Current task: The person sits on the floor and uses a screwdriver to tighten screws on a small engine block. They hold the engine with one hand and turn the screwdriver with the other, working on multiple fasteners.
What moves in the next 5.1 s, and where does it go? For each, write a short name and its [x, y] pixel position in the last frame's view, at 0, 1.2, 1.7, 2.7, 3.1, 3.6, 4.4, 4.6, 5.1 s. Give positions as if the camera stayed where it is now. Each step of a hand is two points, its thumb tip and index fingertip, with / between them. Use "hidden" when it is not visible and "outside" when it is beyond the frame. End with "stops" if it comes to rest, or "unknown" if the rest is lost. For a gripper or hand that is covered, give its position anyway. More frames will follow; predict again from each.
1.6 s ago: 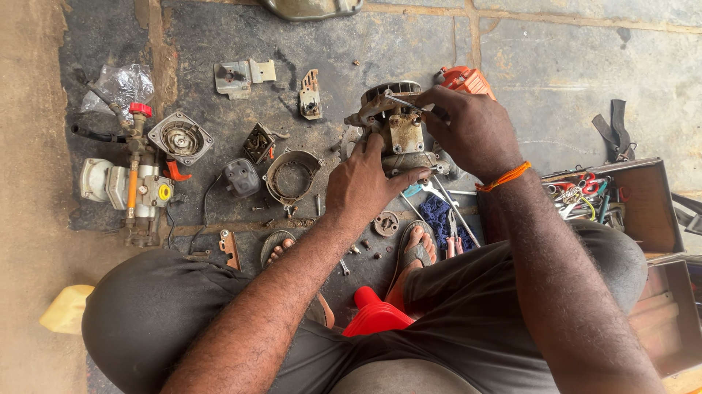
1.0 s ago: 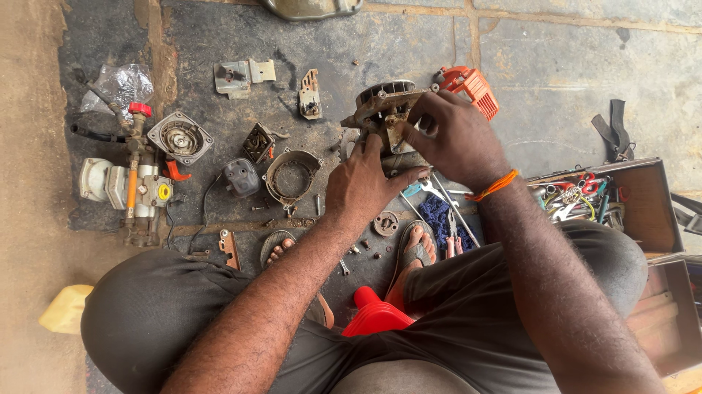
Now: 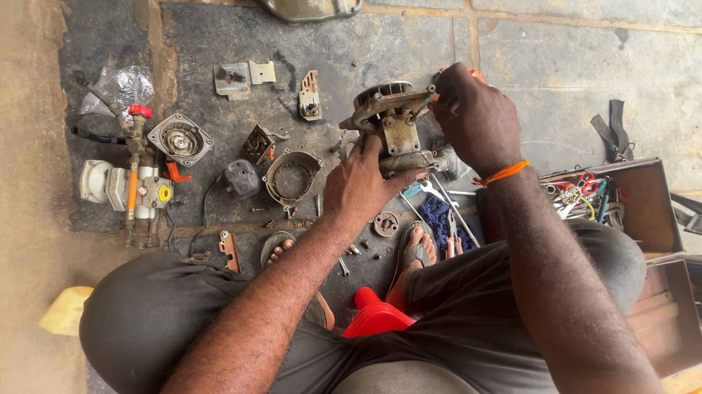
thin metal hex key screwdriver: [428, 105] [437, 74] [414, 101] [401, 112] [404, 111] [389, 121] [401, 122] [402, 118] [400, 103]
right hand: [432, 104]/[442, 92] [445, 98]/[442, 102] [428, 111]/[428, 102] [419, 116]/[423, 109] [425, 115]/[429, 111] [413, 119]/[413, 113] [416, 119]/[419, 114] stops

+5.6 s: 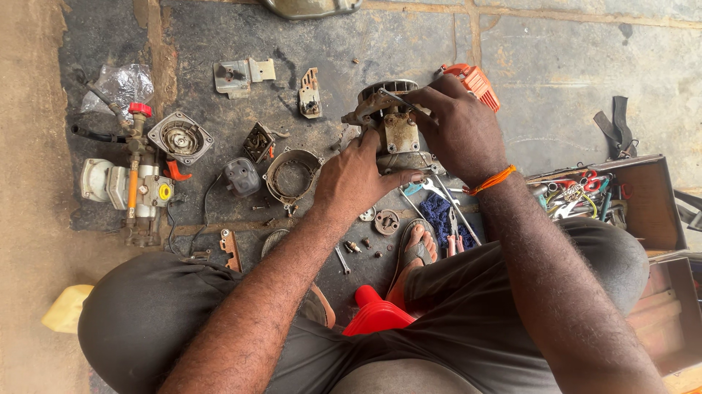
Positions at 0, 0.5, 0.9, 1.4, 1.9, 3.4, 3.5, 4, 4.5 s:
thin metal hex key screwdriver: [401, 100] [402, 122] [424, 115] [428, 106] [440, 104] [409, 98] [406, 104] [400, 115] [399, 114]
right hand: [412, 115]/[409, 99] [416, 118]/[406, 114] [419, 139]/[428, 115] [438, 104]/[452, 86] [433, 110]/[434, 100] [424, 112]/[429, 105] [422, 114]/[428, 107] [417, 118]/[421, 111] [415, 114]/[419, 109]

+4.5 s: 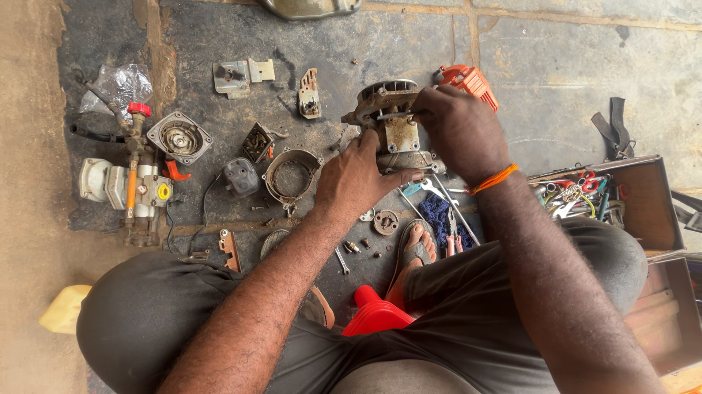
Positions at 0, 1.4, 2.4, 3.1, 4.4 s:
thin metal hex key screwdriver: [398, 115] [409, 122] [456, 85] [428, 107] [404, 92]
right hand: [414, 115]/[418, 110] [398, 118]/[419, 124] [457, 87]/[456, 76] [433, 106]/[431, 106] [418, 111]/[428, 103]

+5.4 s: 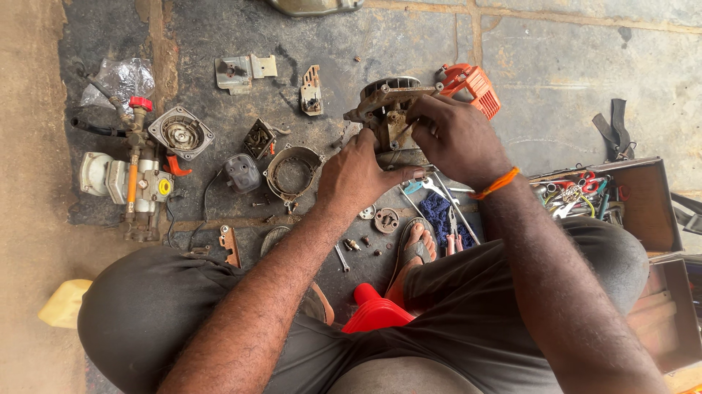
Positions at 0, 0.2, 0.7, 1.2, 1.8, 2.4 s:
small metal engine block: [397, 125] [398, 124] [399, 123] [394, 128] [357, 126] [354, 126]
thin metal hex key screwdriver: [408, 128] [433, 131] [433, 102] [406, 100] stops
left hand: [422, 176]/[371, 145] [422, 175]/[374, 144] [422, 174]/[373, 138] [412, 178]/[370, 151] [362, 176]/[323, 152] [361, 175]/[319, 150]
right hand: [414, 128]/[413, 120] [416, 141]/[427, 120] [438, 101]/[462, 85] [647, 98]/[623, 43] [482, 305]/[485, 280] [561, 331]/[557, 337]

